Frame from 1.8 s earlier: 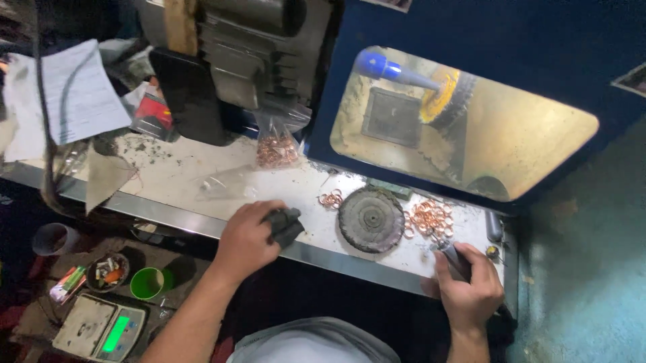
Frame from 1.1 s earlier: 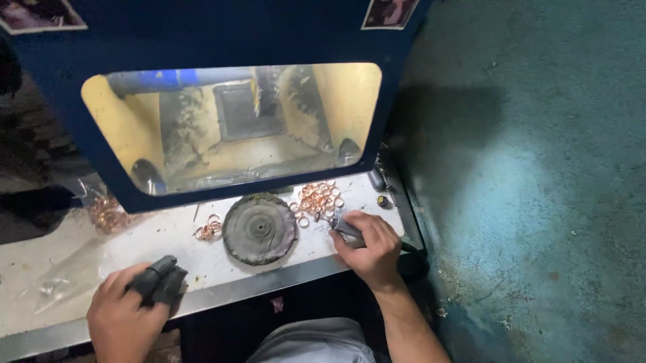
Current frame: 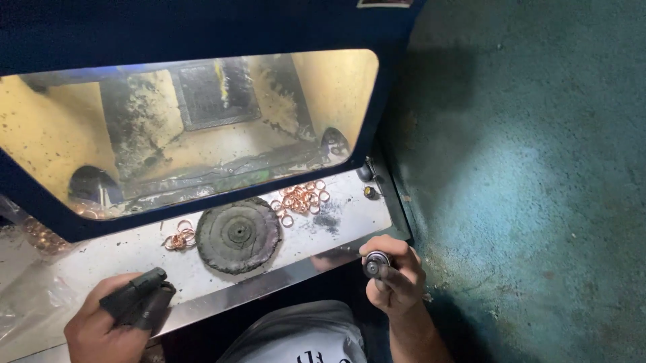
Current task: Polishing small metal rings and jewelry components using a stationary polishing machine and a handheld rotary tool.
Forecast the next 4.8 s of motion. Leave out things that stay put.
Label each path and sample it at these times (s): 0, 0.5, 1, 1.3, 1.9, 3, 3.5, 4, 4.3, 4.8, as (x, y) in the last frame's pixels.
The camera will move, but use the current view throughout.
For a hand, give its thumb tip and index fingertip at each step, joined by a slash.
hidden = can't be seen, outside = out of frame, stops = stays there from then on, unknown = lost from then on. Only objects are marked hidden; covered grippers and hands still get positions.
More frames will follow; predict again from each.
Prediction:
grey rotary tool handpiece: (378, 269) (373, 258) (317, 265) (275, 308) (299, 304) (309, 277) (333, 258) (343, 264) (327, 270) (289, 290)
short dark sandpaper roll: (129, 294) (139, 291) (111, 285) (173, 276) (239, 279) hidden (114, 253) (121, 255) stops
long dark sandpaper roll: (152, 308) (159, 308) (137, 304) (217, 313) (259, 302) (114, 254) (140, 249) (146, 248) stops
small worn polishing wheel bit: (372, 267) (368, 251) (304, 259) hidden hidden (301, 267) (333, 242) (348, 247) (332, 255) (288, 283)
left hand: (166, 294)/(153, 279) (172, 294)/(153, 279) (135, 291)/(139, 277) (223, 302)/(211, 276) (247, 319)/(259, 274) (121, 284)/(103, 269) (146, 273)/(137, 281) (217, 343)/(199, 315) (297, 337)/(287, 300) (293, 299)/(275, 253)
right hand: (381, 280)/(379, 268) (377, 272)/(384, 244) (298, 276)/(301, 250) (255, 322)/(246, 299) (270, 314)/(276, 296) (307, 283)/(306, 239) (336, 265)/(336, 234) (344, 270)/(358, 250) (330, 281)/(340, 260) (289, 300)/(293, 272)

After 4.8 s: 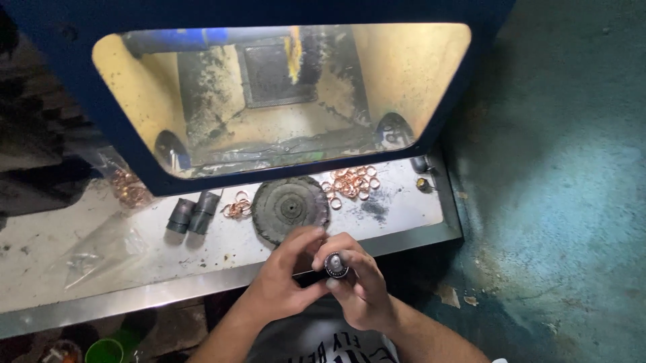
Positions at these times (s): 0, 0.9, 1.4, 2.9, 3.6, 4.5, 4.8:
grey rotary tool handpiece: (337, 268) (316, 259) (292, 269) (270, 257) (286, 255) (302, 263) (296, 264)
black-handled chuck key: (419, 163) (419, 163) hidden (404, 223) (363, 236) (343, 249) (340, 253)
small worn polishing wheel bit: (336, 261) (308, 239) (289, 258) (246, 231) (267, 229) (287, 237) (286, 235)
left hand: (333, 280)/(321, 231) (321, 280)/(322, 220) (309, 278)/(313, 261) (285, 258)/(264, 240) (271, 254)/(293, 239) (290, 250)/(312, 242) (283, 245)/(310, 237)
right hand: (334, 278)/(344, 250) (414, 176)/(424, 158) (431, 153)/(444, 129) (390, 227)/(407, 204) (345, 244)/(354, 232) (337, 257)/(342, 244) (332, 260)/(335, 246)

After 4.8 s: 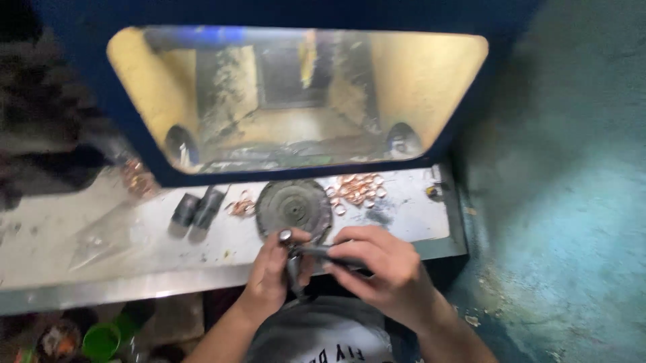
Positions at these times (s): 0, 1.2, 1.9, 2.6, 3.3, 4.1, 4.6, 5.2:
grey rotary tool handpiece: (294, 265) (294, 266) (309, 258) (309, 258) (314, 256) (317, 268) (315, 283) (317, 284)
black-handled chuck key: (338, 258) (326, 250) (333, 252) (345, 244) (348, 245) (399, 219) stops
small worn polishing wheel bit: (286, 236) (290, 235) (310, 228) (309, 228) (318, 234) (373, 202) (403, 185) (393, 180)
left hand: (282, 245)/(309, 240) (288, 250)/(314, 241) (306, 242)/(326, 233) (307, 243)/(326, 222) (315, 247)/(330, 219) (320, 270)/(322, 277) (330, 282)/(333, 283) (331, 283)/(333, 284)
right hand: (329, 265)/(332, 251) (319, 261)/(326, 246) (322, 257)/(328, 240) (358, 257)/(346, 225) (352, 255)/(352, 254) (317, 265)/(312, 253) (404, 186)/(399, 178) (437, 185)/(433, 179)

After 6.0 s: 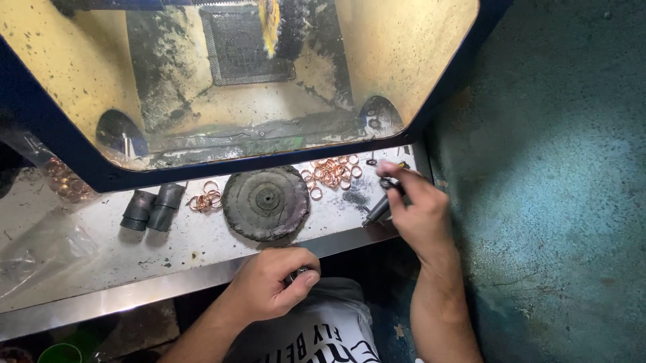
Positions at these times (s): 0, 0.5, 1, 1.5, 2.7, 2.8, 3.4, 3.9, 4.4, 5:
grey rotary tool handpiece: (297, 275) (297, 272) (293, 273) (292, 273) (290, 272) (289, 271) (290, 270) (290, 271) (280, 267) (360, 227)
small black brush wheel bit: hidden hidden hidden (393, 180) (371, 173) stops
left hand: (314, 273)/(316, 277) (313, 272)/(317, 272) (311, 271)/(314, 275) (312, 270)/(312, 278) (309, 271)/(311, 275) (307, 270)/(311, 275) (308, 270)/(310, 275) (310, 271)/(312, 275) (296, 262)/(300, 274) (283, 300)/(275, 253)
right hand: (391, 184)/(385, 164) (380, 127)/(376, 119) (382, 131)/(382, 119) (402, 180)/(424, 166) (371, 118)/(378, 116) (374, 117)/(378, 109) (391, 165)/(398, 156) (386, 139)/(386, 132) (378, 237)/(373, 233) (361, 255)/(363, 222)

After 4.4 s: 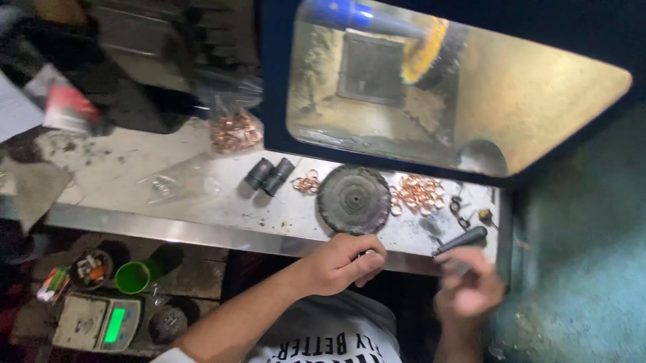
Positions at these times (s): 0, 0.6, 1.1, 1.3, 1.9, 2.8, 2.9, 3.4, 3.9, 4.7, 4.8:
grey rotary tool handpiece: (363, 257) (432, 255) (437, 248) (435, 246) (436, 247) (438, 250) (438, 249) (437, 249) (442, 254) (448, 265) (452, 263)
red cigarette pack: (69, 107) (69, 107) (73, 107) (64, 89) outside (78, 118) stops
left hand: (381, 257)/(377, 271) (369, 282)/(376, 240) (117, 114)/(42, 61) (110, 107)/(41, 54) (7, 109)/outside (43, 146)/(28, 134) (45, 150)/(32, 136) (68, 155)/(60, 140) (143, 247)/(140, 220) (391, 230)/(390, 203) (392, 229)/(392, 201)
right hand: (457, 265)/(451, 261) (428, 280)/(434, 252) (427, 272)/(435, 251) (427, 269)/(436, 249) (426, 267)/(437, 249) (427, 271)/(437, 250) (427, 269)/(437, 249) (426, 270)/(434, 250) (431, 275)/(436, 254) (430, 283)/(434, 262) (434, 277)/(438, 262)

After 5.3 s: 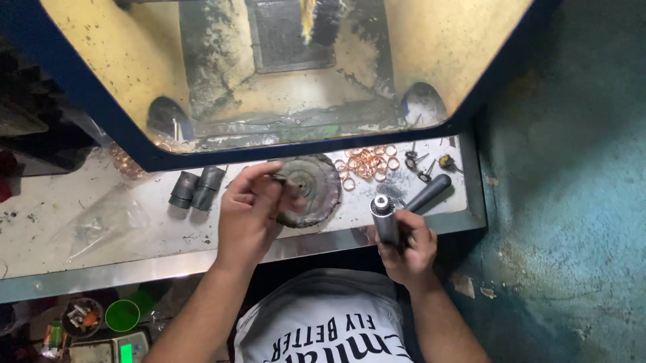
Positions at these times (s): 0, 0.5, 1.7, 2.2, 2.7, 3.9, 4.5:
grey rotary tool handpiece: (385, 220) (346, 246) (286, 253) (284, 248) (292, 257) (315, 261) (325, 262)
black-handled chuck key: (427, 194) (427, 194) (424, 201) (407, 227) (317, 251) (359, 268) (370, 272)
small round metal-hub polishing bit: (280, 179) (296, 204) (272, 224) (276, 217) (287, 227) (313, 247) (340, 258)
left hand: (281, 187)/(279, 168) (303, 226)/(294, 204) (273, 240)/(301, 250) (269, 226)/(301, 250) (279, 235)/(312, 259) (317, 253)/(322, 271) (342, 264)/(331, 271)
right hand: (376, 239)/(389, 214) (346, 267)/(359, 237) (442, 224)/(425, 204) (398, 235)/(407, 214) (322, 252)/(320, 241) (342, 282)/(356, 255) (368, 279)/(366, 252)

